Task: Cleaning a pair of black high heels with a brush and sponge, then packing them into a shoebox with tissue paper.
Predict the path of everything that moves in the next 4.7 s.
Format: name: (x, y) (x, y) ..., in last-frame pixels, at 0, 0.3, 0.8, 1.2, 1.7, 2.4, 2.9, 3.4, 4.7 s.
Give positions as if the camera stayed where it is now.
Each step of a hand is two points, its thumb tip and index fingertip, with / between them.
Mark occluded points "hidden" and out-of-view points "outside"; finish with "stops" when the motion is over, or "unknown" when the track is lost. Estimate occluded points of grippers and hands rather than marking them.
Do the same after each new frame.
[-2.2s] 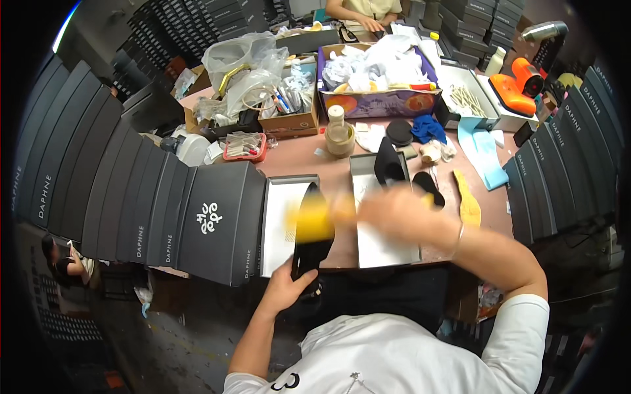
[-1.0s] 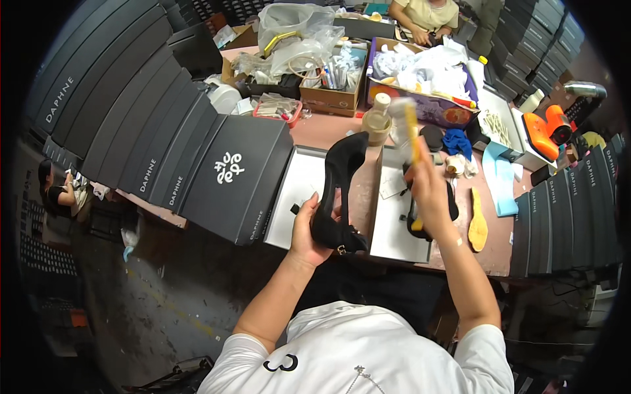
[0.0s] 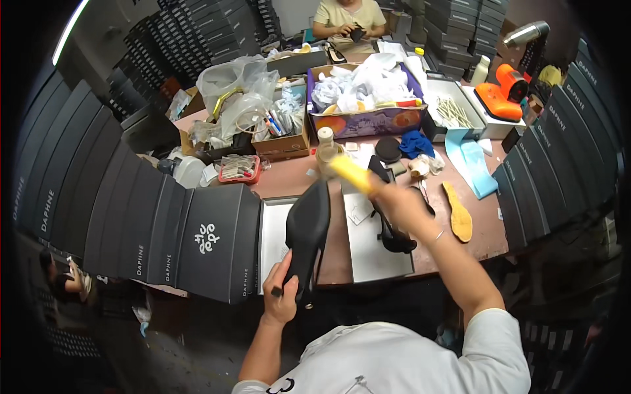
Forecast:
black high-heeled shoe: (306, 241) (304, 247) (289, 243) (277, 229) (276, 223) (313, 269) (320, 275) (303, 263) (273, 247)
yellow-handled brush: (369, 183) (378, 179) (307, 229) (330, 262) (332, 259) (325, 230) (364, 184) (376, 182) (317, 254)
left hand: (292, 279)/(290, 253) (280, 285)/(282, 260) (257, 244)/(271, 230) (269, 238)/(287, 227) (252, 234)/(274, 222) (302, 293)/(286, 253) (318, 292)/(322, 270) (309, 287)/(310, 269) (264, 231)/(275, 227)
right hand: (371, 219)/(359, 208) (376, 213)/(359, 199) (328, 255)/(310, 231) (346, 283)/(333, 260) (347, 278)/(336, 260) (329, 259)/(313, 250) (362, 227)/(356, 192) (383, 211)/(367, 189) (339, 281)/(330, 255)

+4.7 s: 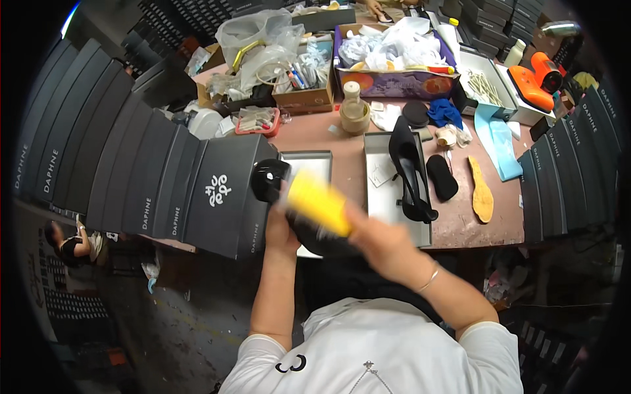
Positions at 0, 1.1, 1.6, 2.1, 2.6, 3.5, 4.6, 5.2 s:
black high-heeled shoe: (288, 202) (329, 252) (329, 213) (331, 208) (316, 200) (311, 199) (322, 231) (325, 231)
yellow-handled brush: (335, 213) (496, 190) stops
tan insole-shaped cleaning pad: (480, 190) (475, 175) (461, 170) (377, 194) (367, 106) (367, 111) (336, 253) (339, 220)
left hand: (280, 184)/(293, 180) (309, 241)/(333, 229) (310, 190)/(338, 177) (309, 188)/(338, 178) (293, 181)/(325, 189) (288, 177)/(317, 177) (306, 199)/(337, 197) (308, 203)/(339, 213)
right hand: (355, 244)/(349, 215) (466, 183)/(472, 175) (467, 165)/(461, 167) (374, 181)/(369, 171) (354, 99)/(351, 84) (356, 92)/(356, 84) (343, 276)/(345, 274) (342, 246)/(344, 242)

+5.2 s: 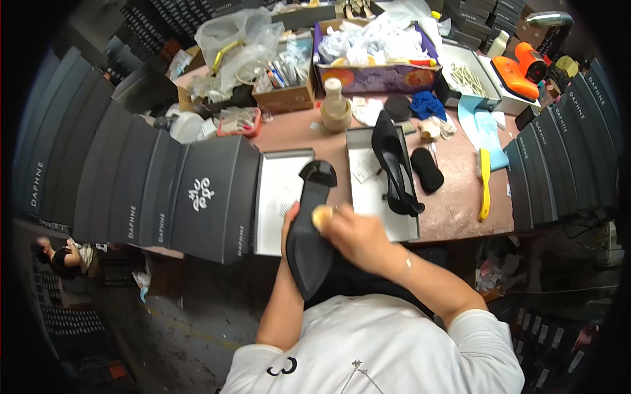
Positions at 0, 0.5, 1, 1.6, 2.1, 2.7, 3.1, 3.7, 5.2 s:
black high-heeled shoe: (311, 230) (314, 225) (295, 197) stops
black high-heeled shoe: (395, 164) (395, 164) (395, 164) (390, 172) (382, 203) (386, 206) (370, 190) (366, 209) (363, 158)
tan insole-shaped cleaning pad: (322, 218) (317, 231) (367, 246) (438, 252) (404, 246) (392, 192) (359, 249) (399, 223) (472, 181)
black oval sponge: (427, 169) (427, 169) (427, 169) (427, 169) (427, 169) (427, 169) (427, 169) (427, 169) (363, 181)
left hand: (292, 202)/(324, 210) (293, 231)/(326, 219) (299, 210)/(287, 183) (381, 177)/(395, 165) (366, 168)/(385, 168) (376, 200)/(372, 170) (361, 194)/(364, 172) (343, 210)/(361, 174) (347, 159)/(361, 147)
right hand: (329, 244)/(330, 240) (327, 250)/(330, 245) (374, 258)/(378, 251) (440, 240)/(443, 235) (416, 210)/(410, 207) (389, 217)/(390, 211) (368, 243)/(375, 242) (408, 223)/(413, 217) (368, 198)/(364, 185)

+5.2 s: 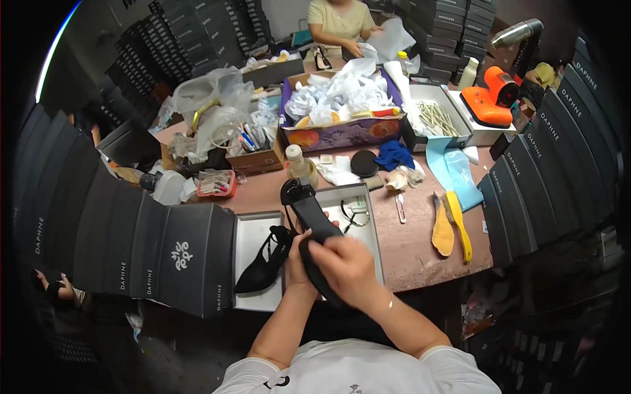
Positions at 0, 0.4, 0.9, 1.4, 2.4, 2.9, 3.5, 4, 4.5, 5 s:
black high-heeled shoe: (264, 263) (264, 263) (264, 263) (264, 263) (273, 254) (295, 268) (275, 266) (269, 259) (272, 267) (288, 266)
black high-heeled shoe: (314, 231) (323, 279) (294, 292) (300, 311) (363, 239) stops
black oval sponge: (314, 254) (312, 245) (309, 321) (322, 290) (363, 282) (295, 249) (301, 329) (325, 324) (308, 294) (397, 218)
left hand: (303, 230)/(319, 215) (315, 279)/(320, 253) (287, 285)/(308, 266) (308, 318)/(324, 309) (289, 264)/(266, 233) (270, 246)/(294, 239) (241, 238)/(268, 245) (233, 234)/(257, 226) (239, 258)/(276, 256) (282, 295)/(289, 260)
right hand: (320, 268)/(314, 259) (317, 249)/(317, 241) (321, 321)/(314, 314) (348, 296)/(321, 295) (370, 288)/(362, 273) (297, 264)/(288, 249) (318, 339)/(301, 331) (339, 336)/(327, 324) (329, 314)/(312, 300) (287, 290)/(287, 233)

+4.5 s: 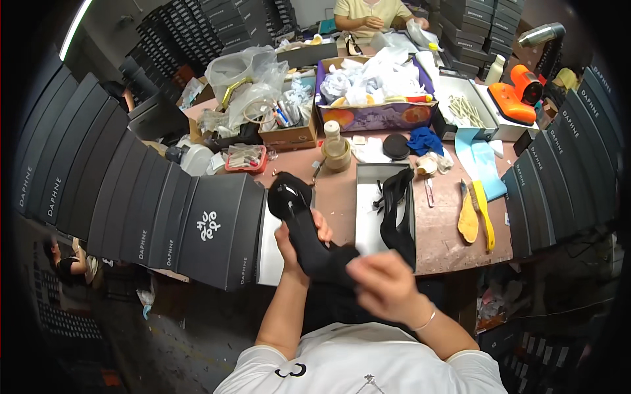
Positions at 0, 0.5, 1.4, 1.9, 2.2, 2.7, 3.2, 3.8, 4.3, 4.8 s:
black high-heeled shoe: (309, 234) (321, 237) (287, 230) (294, 231) stops
black high-heeled shoe: (396, 212) (396, 212) (396, 212) (396, 212) (399, 205) (333, 265) (367, 234) (384, 229) stops
black oval sponge: (343, 264) (430, 200) stops
thin black ankle strap with buckle: (380, 198) (380, 198) (380, 198) (380, 198) (380, 198) (380, 198) (400, 176) (386, 282) (378, 279) (383, 270)
left hand: (278, 220)/(315, 223) (315, 265)/(325, 230) (296, 272)/(291, 269) (279, 264)/(275, 255) (254, 261)/(250, 250) (320, 267)/(330, 246) (359, 245)/(365, 225) (364, 281)/(370, 281) (358, 281)/(364, 273) (373, 277)/(374, 271)
right hand: (364, 284)/(353, 266) (326, 256)/(329, 198) (302, 275)/(297, 251) (315, 269)/(313, 235) (392, 248)/(397, 213) (367, 267)/(350, 257) (401, 178)/(398, 166) (395, 301)/(398, 290) (394, 290)/(395, 283) (394, 275)/(396, 263)

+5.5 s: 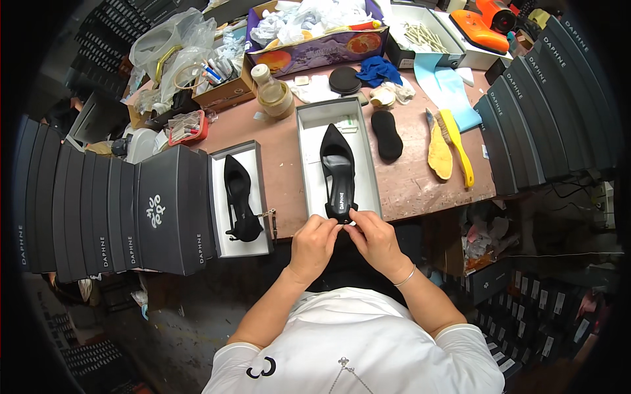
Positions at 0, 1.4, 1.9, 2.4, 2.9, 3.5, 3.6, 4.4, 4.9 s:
black high-heeled shoe: (242, 199) (242, 199) (242, 199) (242, 199) (242, 199) (242, 199) (232, 204) (267, 198) (254, 206)
black high-heeled shoe: (338, 174) (347, 176) (323, 184) (311, 182) (289, 182) (347, 164) stops
yellow-handled brush: (457, 147) (457, 147) (460, 139) (343, 194) (320, 212) (407, 166) (400, 162) (344, 167) (440, 135)
thin black ankle strap with buckle: (343, 223) (372, 215) (305, 240) hidden hidden (348, 194) stops
left hand: (338, 227)/(336, 218) (348, 172)/(353, 179) (334, 190)/(334, 180) (287, 219)/(282, 176) (258, 219)/(263, 189) (248, 178)/(223, 168) (230, 195)/(221, 193) (248, 198)/(254, 199) (257, 215)/(269, 216)
right hand: (349, 227)/(352, 212) (390, 199)/(386, 203) (458, 152)/(465, 134) (418, 163)/(412, 152) (388, 208)/(362, 184) (423, 192)/(423, 171) (412, 190)/(413, 164) (366, 193)/(363, 167) (441, 151)/(446, 141)

